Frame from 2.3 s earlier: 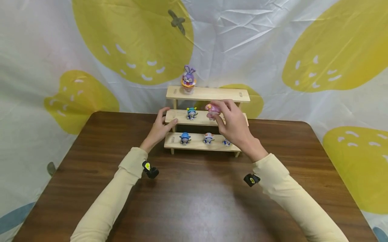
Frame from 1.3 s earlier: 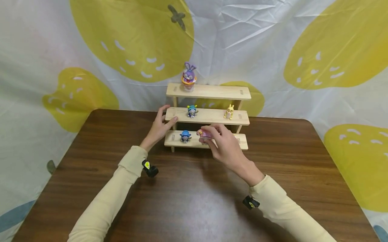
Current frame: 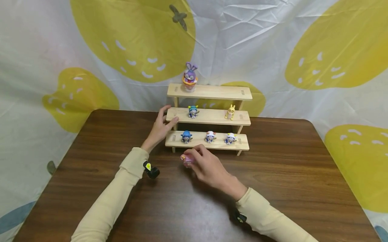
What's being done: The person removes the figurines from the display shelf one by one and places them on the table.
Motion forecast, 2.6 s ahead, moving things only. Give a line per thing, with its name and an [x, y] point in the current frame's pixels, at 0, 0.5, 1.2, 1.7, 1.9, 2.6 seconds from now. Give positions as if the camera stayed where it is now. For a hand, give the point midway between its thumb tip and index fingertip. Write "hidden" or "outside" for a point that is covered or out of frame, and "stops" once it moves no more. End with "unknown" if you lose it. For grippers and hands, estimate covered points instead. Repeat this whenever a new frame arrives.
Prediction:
right hand: [190, 156] [187, 162] [187, 164] [192, 150] [194, 139] [193, 105]

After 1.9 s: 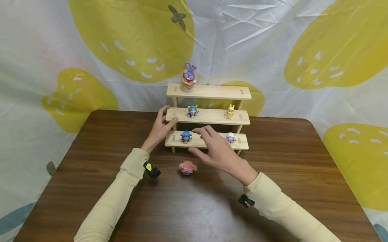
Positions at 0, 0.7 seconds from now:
right hand: [193, 139] [193, 105]

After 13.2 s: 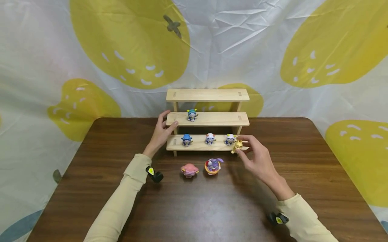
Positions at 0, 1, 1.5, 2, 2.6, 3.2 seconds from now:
yellow bunny figurine: [237, 146] [235, 164] [234, 168] stops
right hand: [237, 143] [234, 160] [233, 164] [235, 163] [236, 149] [226, 132]

